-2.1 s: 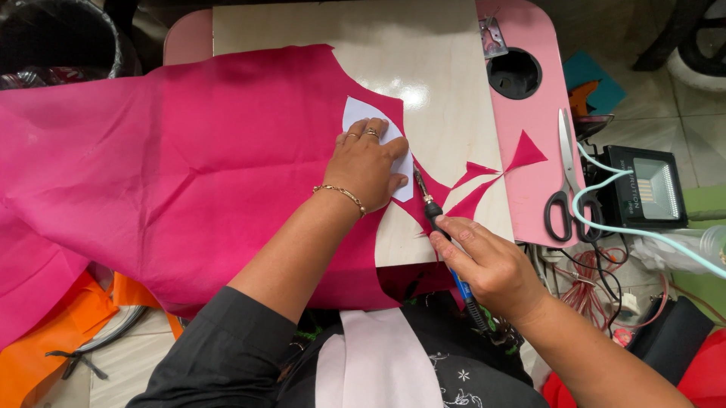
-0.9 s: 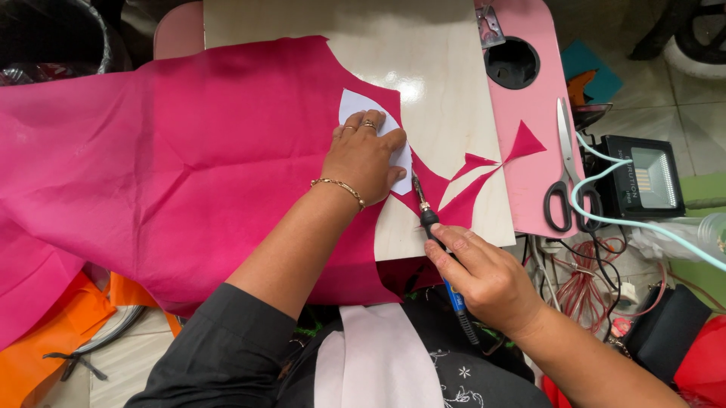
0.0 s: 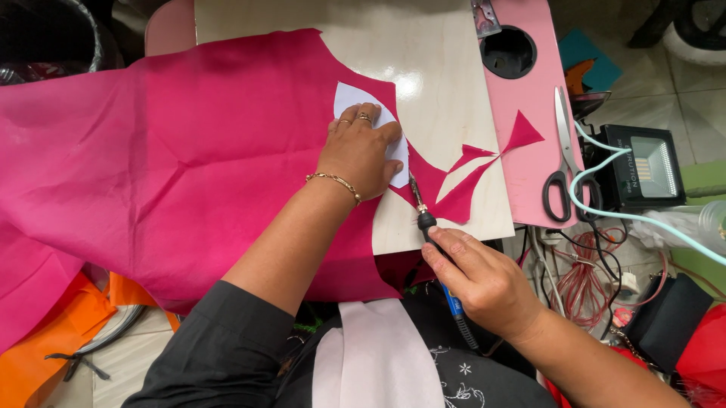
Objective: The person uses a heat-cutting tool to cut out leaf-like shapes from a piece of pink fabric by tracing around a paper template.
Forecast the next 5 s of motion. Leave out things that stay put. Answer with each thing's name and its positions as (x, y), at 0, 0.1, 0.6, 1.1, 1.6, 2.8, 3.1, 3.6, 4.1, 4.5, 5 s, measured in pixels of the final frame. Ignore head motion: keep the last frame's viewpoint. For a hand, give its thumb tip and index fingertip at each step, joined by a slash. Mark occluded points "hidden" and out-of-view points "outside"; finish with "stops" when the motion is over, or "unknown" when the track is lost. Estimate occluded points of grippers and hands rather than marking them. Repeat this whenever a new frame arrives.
blue-handled soldering iron: (438, 252) (437, 252) (438, 256) (437, 260) (437, 265) (538, 187) (528, 160) (496, 149) (493, 150) stops
right hand: (436, 258)/(427, 247) (438, 257)/(427, 248) (442, 259)/(428, 252) (444, 264)/(428, 256) (444, 270)/(428, 261) (525, 186)/(525, 176) (515, 158)/(512, 158) (487, 150)/(477, 151) (484, 151)/(475, 152) stops

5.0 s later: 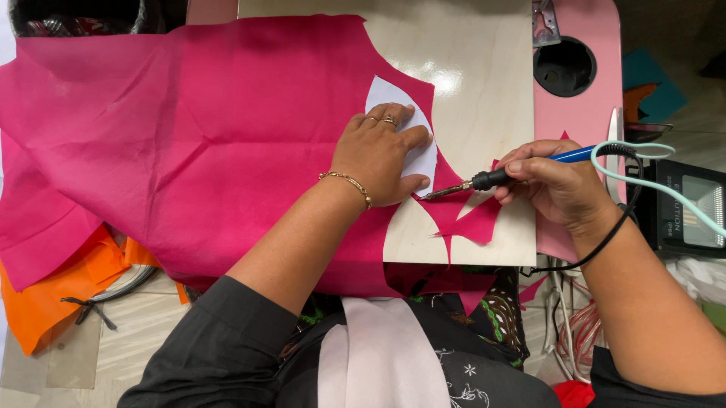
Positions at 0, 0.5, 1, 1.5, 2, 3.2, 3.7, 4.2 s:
blue-handled soldering iron: (524, 169) (526, 168) (530, 167) (538, 167) (547, 169) (525, 159) (496, 114) (495, 84)
jagged pink fabric scrap: (445, 204) (445, 204) (445, 204) (445, 204) (445, 204) (478, 179) (465, 167) (495, 99)
right hand: (511, 170)/(499, 169) (515, 168)/(502, 168) (520, 167)/(508, 168) (526, 167)/(514, 168) (537, 167)/(527, 166) (476, 183)/(521, 146) (451, 137)/(494, 100) (443, 108)/(493, 66)

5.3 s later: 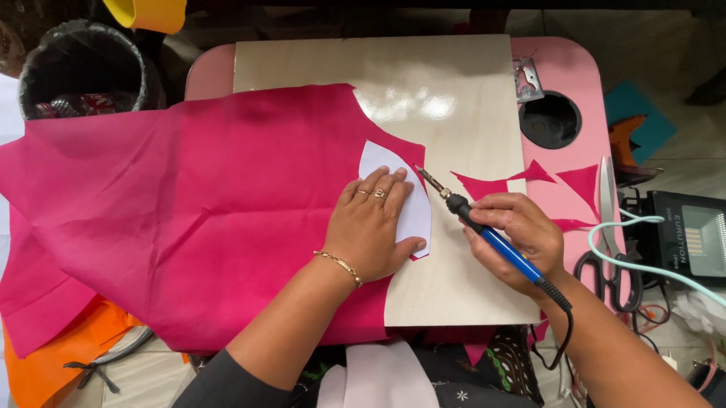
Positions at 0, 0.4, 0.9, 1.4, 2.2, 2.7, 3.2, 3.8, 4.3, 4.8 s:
blue-handled soldering iron: (485, 232) (487, 220) (482, 217) (487, 224) (490, 240) (491, 250) (491, 257) (492, 267) (494, 275) (503, 285)
right hand: (468, 226)/(471, 214) (471, 218)/(472, 201) (465, 216)/(466, 197) (469, 222)/(470, 205) (476, 240)/(475, 222) (474, 248)/(473, 232) (475, 255)/(474, 239) (475, 263)/(475, 251) (477, 269)/(478, 261) (486, 277)/(486, 271)

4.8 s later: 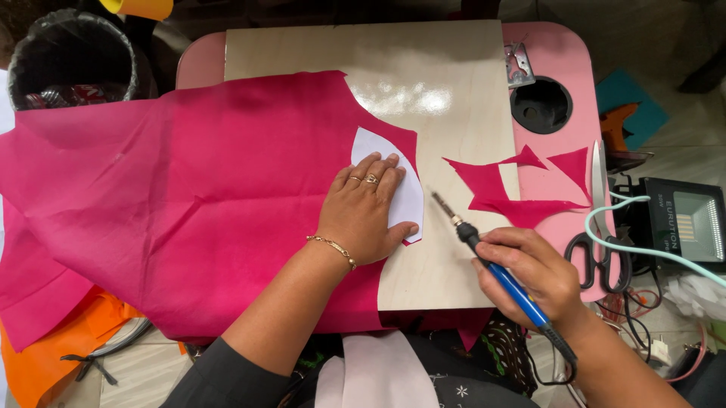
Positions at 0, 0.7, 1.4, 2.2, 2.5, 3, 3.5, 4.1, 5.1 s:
blue-handled soldering iron: (492, 264) (434, 116) (410, 99) (435, 128) (464, 132) (453, 128) (453, 127) (459, 132) (476, 140)
left hand: (413, 228)/(400, 174) (415, 229)/(399, 175) (412, 227)/(395, 174) (407, 203)/(387, 161) (408, 203)/(376, 151) stops
right hand: (476, 257)/(476, 251) (404, 139)/(424, 108) (383, 120)/(399, 90) (408, 122)/(410, 105) (439, 142)/(444, 125) (430, 140)/(434, 124) (429, 137)/(435, 122) (437, 144)/(440, 129) (452, 150)/(457, 133)

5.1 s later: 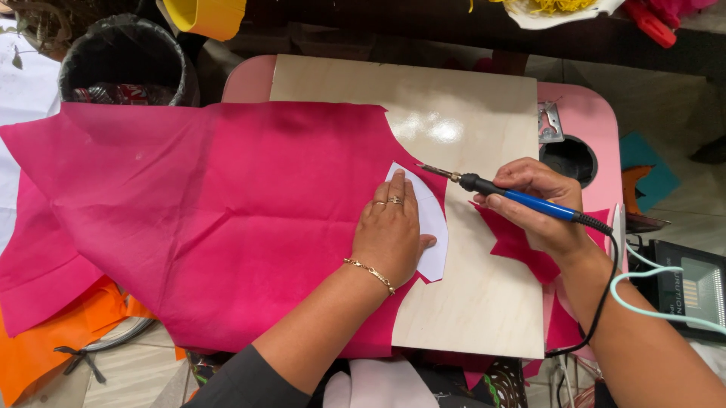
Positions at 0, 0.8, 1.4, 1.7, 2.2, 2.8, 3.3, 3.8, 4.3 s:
blue-handled soldering iron: (509, 195) (484, 186) (498, 197) (504, 202) (510, 213) (515, 231) (534, 253) (574, 167) (553, 166)
right hand: (485, 201)/(491, 185) (462, 194)/(464, 177) (479, 204)/(481, 184) (485, 208)/(489, 191) (493, 222)/(494, 201) (495, 238)/(498, 219) (519, 245)/(524, 238) (577, 158)/(569, 163) (576, 173)/(545, 160)

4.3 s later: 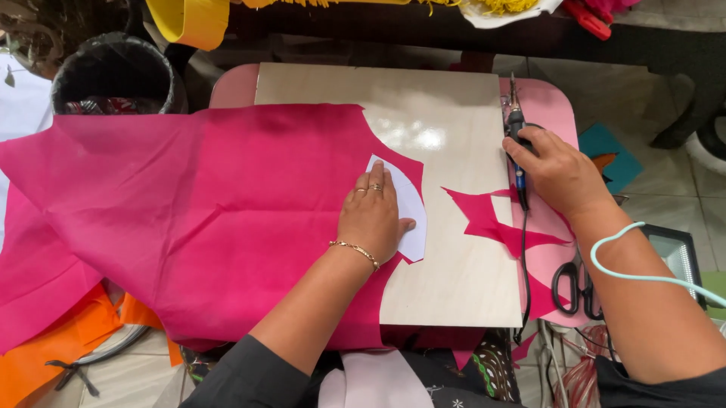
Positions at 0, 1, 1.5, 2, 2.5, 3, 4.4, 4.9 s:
blue-handled soldering iron: (518, 147) (512, 146) (516, 145) (527, 153) (544, 288) (402, 310) (371, 292) (370, 293)
left hand: (410, 223)/(384, 170) (411, 223)/(383, 175) (406, 239)/(385, 171) (410, 238)/(387, 177) (390, 212)/(381, 192) (377, 198)/(385, 187) (379, 194)/(380, 183) (378, 194)/(381, 182)
right hand: (540, 152)/(510, 142) (422, 156)/(408, 148) (540, 157)/(510, 141) (534, 155)/(525, 147) (528, 266)/(538, 278) (387, 297)/(394, 297) (364, 273)/(368, 273) (363, 274)/(368, 273)

